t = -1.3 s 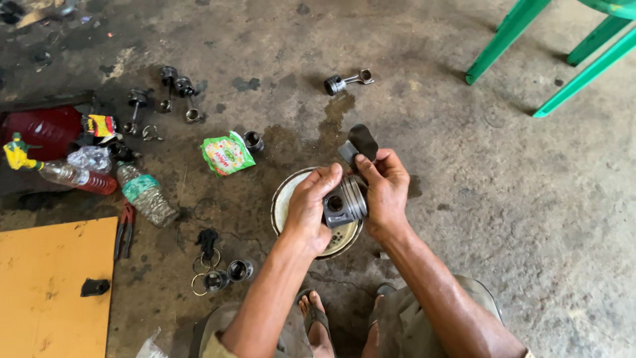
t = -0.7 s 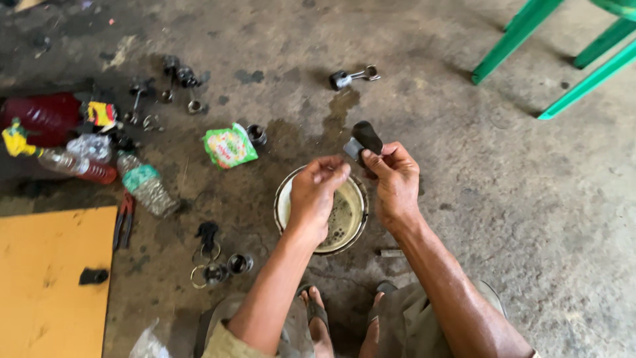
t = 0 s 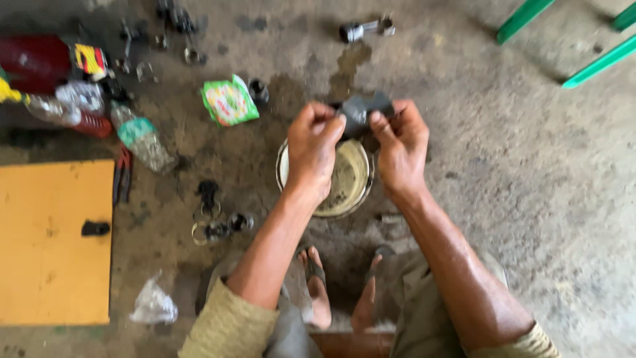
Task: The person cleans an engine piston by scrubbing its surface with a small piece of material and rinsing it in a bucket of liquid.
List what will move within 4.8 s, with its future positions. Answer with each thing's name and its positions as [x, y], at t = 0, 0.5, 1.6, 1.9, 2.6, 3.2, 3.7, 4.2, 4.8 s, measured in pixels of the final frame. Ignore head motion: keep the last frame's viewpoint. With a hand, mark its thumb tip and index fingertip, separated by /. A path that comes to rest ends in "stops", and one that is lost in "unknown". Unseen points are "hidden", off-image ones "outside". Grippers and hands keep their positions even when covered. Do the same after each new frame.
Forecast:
metal engine piston: hidden hidden [332, 113] [337, 110] [336, 116] [339, 111] [346, 139] [345, 143] [348, 143]
dark piece of sandpaper: [362, 111] [364, 105] [364, 123] [363, 126] [370, 109] [369, 104] [359, 106] [355, 108] [368, 115]
left hand: [342, 119]/[335, 118] [364, 126]/[361, 118] [362, 123]/[361, 118] [366, 125]/[365, 120] [365, 124]/[353, 110] [358, 117]/[358, 117] [350, 117]/[346, 122] [347, 117]/[341, 123] [358, 121]/[353, 126]
right hand: [375, 113]/[380, 115] [378, 106]/[375, 106] [374, 128]/[366, 136] [391, 127]/[366, 122] [385, 127]/[393, 136] [378, 128]/[369, 136] [379, 129]/[381, 116] [370, 134]/[370, 137] [370, 121]/[373, 118]

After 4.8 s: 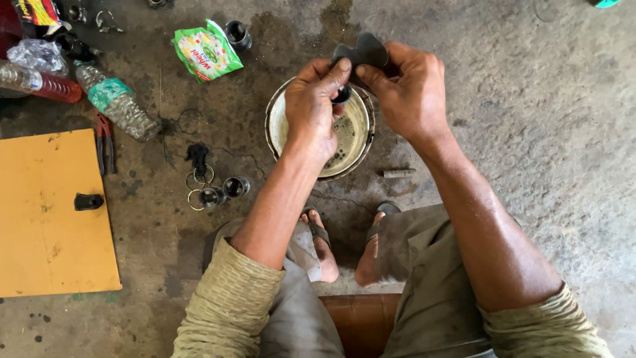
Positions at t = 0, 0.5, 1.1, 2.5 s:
metal engine piston: [339, 93] [331, 78] [329, 78] [314, 57]
dark piece of sandpaper: [361, 57] [366, 63] [364, 69] [348, 59]
left hand: [349, 65]/[343, 71] [356, 79]/[354, 67] [354, 85]/[355, 75] [341, 70]/[339, 64]
right hand: [363, 65]/[367, 60] [370, 66]/[366, 76] [364, 82]/[361, 74] [359, 70]/[354, 79]

